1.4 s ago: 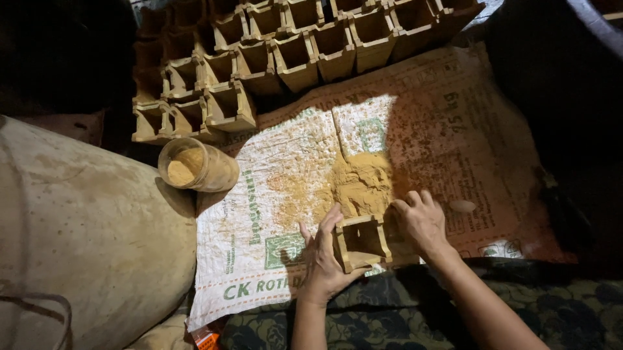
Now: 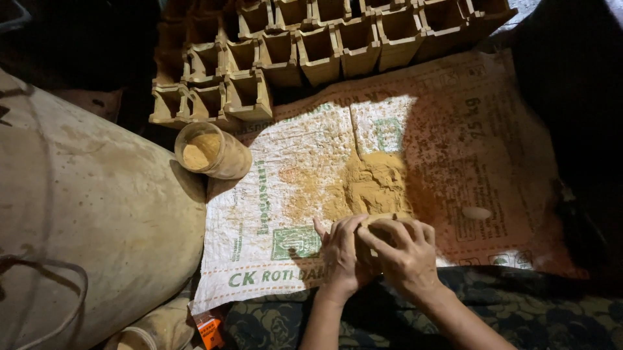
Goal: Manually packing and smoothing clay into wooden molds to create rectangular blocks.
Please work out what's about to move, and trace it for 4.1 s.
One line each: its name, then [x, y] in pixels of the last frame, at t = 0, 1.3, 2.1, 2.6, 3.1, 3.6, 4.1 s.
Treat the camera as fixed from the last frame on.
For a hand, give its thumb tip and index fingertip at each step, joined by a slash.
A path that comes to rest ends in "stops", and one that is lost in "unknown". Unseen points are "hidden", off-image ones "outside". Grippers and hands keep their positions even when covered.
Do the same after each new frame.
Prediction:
square wooden mold: [378, 243] [379, 242] [379, 241] [379, 237] [379, 235] [379, 236] [372, 231]
left hand: [387, 252]/[363, 218] [393, 254]/[367, 217] [390, 253]/[367, 217] [391, 257]/[364, 217] [390, 255]/[364, 215] [381, 258]/[356, 208] [380, 258]/[350, 203]
right hand: [370, 244]/[363, 231] [372, 225]/[372, 223] [381, 234]/[372, 222] [379, 237]/[367, 230] [367, 238]/[369, 216] [410, 218]/[400, 210] [425, 229]/[422, 228]

